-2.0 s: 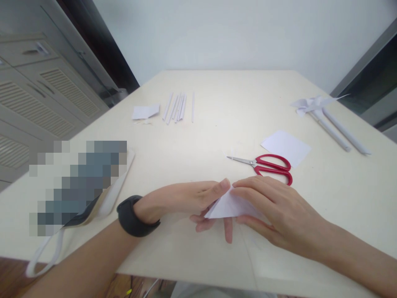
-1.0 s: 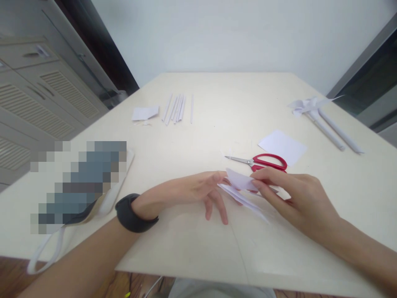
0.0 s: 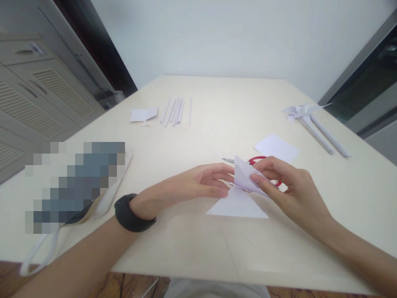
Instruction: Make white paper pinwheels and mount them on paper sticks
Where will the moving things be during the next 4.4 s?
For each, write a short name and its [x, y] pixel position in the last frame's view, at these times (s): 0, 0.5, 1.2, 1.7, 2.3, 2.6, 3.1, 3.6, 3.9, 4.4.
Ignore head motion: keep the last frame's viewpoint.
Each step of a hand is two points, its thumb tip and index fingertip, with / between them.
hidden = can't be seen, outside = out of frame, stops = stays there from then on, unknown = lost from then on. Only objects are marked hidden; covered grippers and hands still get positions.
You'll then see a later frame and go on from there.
white paper square with diagonal cuts: [239, 190] [237, 193] [232, 192] [236, 194] [233, 193] [234, 192] [233, 189] [233, 184] [233, 181] [232, 175]
left hand: [232, 194]/[247, 174] [235, 191]/[246, 186] [231, 191]/[243, 178] [236, 188]/[243, 183] [232, 184]/[237, 186] [236, 182]/[242, 179] [237, 185]/[244, 169] [234, 178]/[237, 167] [234, 175]/[237, 164] [231, 167]/[236, 158]
right hand: [256, 178]/[253, 173] [254, 184]/[250, 182] [249, 192]/[241, 193] [248, 187]/[243, 189] [248, 192]/[240, 193] [249, 190]/[238, 189] [246, 195]/[240, 189] [252, 189]/[251, 188] [255, 187]/[250, 189] [260, 181]/[252, 180]

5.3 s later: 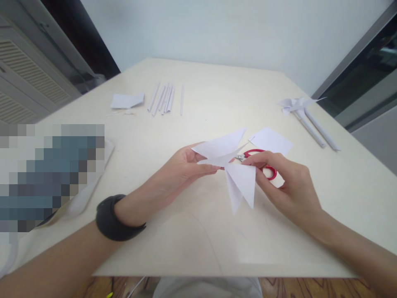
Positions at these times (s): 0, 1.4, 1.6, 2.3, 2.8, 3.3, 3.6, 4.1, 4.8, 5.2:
white paper square with diagonal cuts: [230, 166] [224, 164] [224, 163] [224, 166] [229, 169] [227, 172] [228, 173] [230, 184] [227, 184] [225, 185]
left hand: [226, 168]/[234, 161] [222, 165]/[226, 150] [221, 163]/[225, 153] [227, 170]/[235, 153] [232, 174]/[243, 155] [234, 177]/[241, 152] [234, 177]/[241, 157] [238, 186]/[247, 168] [228, 154]/[240, 163] [224, 158]/[239, 166]
right hand: [257, 171]/[247, 166] [244, 190]/[238, 189] [243, 192]/[228, 191] [240, 194]/[223, 176] [240, 191]/[225, 174] [235, 203]/[236, 178] [244, 192]/[243, 168] [266, 169]/[261, 169] [257, 170]/[263, 171] [255, 175]/[259, 168]

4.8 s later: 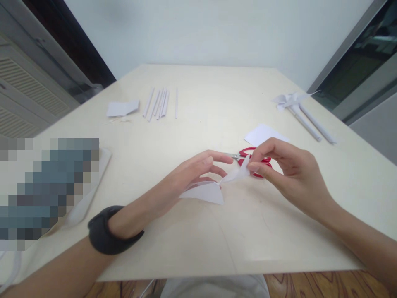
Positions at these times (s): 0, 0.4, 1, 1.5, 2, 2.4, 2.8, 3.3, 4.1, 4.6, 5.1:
white paper square with diagonal cuts: [220, 184] [218, 185] [228, 188] [227, 190] [233, 190] [235, 199] [235, 206] [233, 207] [233, 204] [233, 205] [228, 192]
left hand: [219, 155]/[232, 163] [215, 158]/[232, 166] [225, 183]/[222, 188] [226, 182]/[223, 188] [232, 189]/[231, 179] [231, 196]/[230, 195] [233, 199]/[228, 198] [233, 201]/[227, 200] [231, 195]/[228, 196] [230, 192]/[226, 197] [228, 179]/[234, 179]
right hand: [249, 168]/[255, 169] [247, 173]/[250, 167] [247, 164]/[250, 157] [246, 173]/[254, 180] [243, 167]/[257, 177] [245, 171]/[252, 185] [250, 193]/[245, 190] [246, 194]/[243, 191] [248, 188]/[245, 189] [245, 185]/[233, 161] [242, 182]/[238, 182]

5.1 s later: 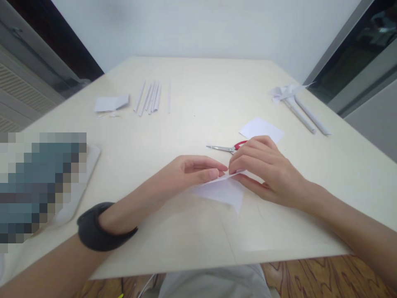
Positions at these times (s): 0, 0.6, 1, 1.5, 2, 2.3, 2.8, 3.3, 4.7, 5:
white paper square with diagonal cuts: [222, 185] [224, 177] [222, 182] [215, 167] [218, 174] [213, 170] [212, 170] [214, 173] [224, 213] [227, 213]
left hand: [222, 172]/[228, 172] [227, 187]/[233, 163] [226, 188]/[224, 171] [215, 170]/[217, 154] [224, 175]/[220, 160] [217, 170]/[213, 158] [214, 172]/[217, 156] [220, 173]/[217, 164] [225, 176]/[227, 185] [226, 175]/[230, 185]
right hand: [236, 175]/[232, 175] [233, 175]/[229, 163] [229, 184]/[224, 169] [243, 158]/[243, 156] [241, 160]/[251, 165] [237, 165]/[249, 169] [244, 155]/[245, 160] [247, 152]/[245, 157] [232, 174]/[228, 177] [234, 173]/[231, 177]

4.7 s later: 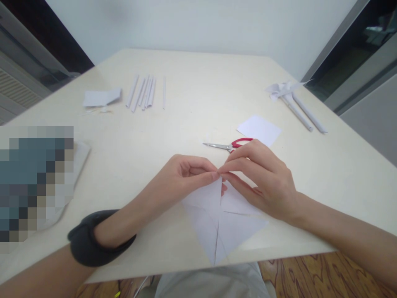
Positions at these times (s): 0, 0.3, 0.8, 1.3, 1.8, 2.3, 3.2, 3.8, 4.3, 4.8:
white paper square with diagonal cuts: [220, 214] [223, 213] [220, 207] [212, 229] [204, 223] [214, 221] [207, 216] [203, 191] [208, 184] [212, 189]
left hand: [221, 175]/[223, 184] [223, 174]/[226, 184] [218, 168]/[221, 181] [225, 183]/[225, 202] [220, 179]/[219, 186] [217, 177]/[220, 184] [219, 180]/[218, 187] [204, 158]/[205, 163] [199, 156]/[200, 159] [205, 155]/[207, 161]
right hand: [229, 172]/[224, 176] [231, 172]/[227, 176] [232, 171]/[222, 172] [230, 183]/[225, 186] [228, 181]/[225, 181] [227, 177]/[227, 178] [227, 174]/[227, 176] [234, 195]/[224, 182] [240, 168]/[240, 158] [242, 175]/[241, 163]

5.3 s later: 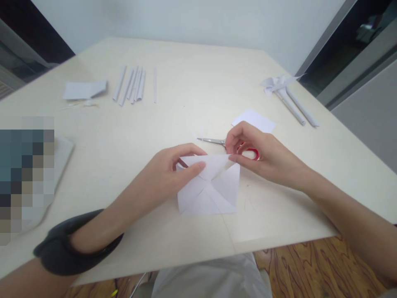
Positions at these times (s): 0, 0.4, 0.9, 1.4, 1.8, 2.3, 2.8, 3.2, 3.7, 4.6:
white paper square with diagonal cuts: [208, 184] [200, 197] [205, 209] [205, 209] [208, 200] [202, 219] [205, 211] [208, 210] [218, 207] [226, 214]
left hand: [206, 163]/[211, 165] [205, 174]/[213, 177] [217, 176]/[218, 182] [215, 173]/[216, 179] [209, 170]/[215, 175] [218, 183]/[221, 190] [219, 178]/[215, 180] [214, 174]/[214, 177] [217, 174]/[216, 178] [221, 178]/[221, 181]
right hand: [235, 158]/[230, 151] [224, 175]/[220, 165] [217, 174]/[214, 167] [223, 170]/[216, 172] [224, 170]/[216, 174] [225, 177]/[219, 186] [223, 172]/[218, 175] [216, 170]/[218, 169] [217, 172]/[219, 170] [218, 171]/[222, 173]

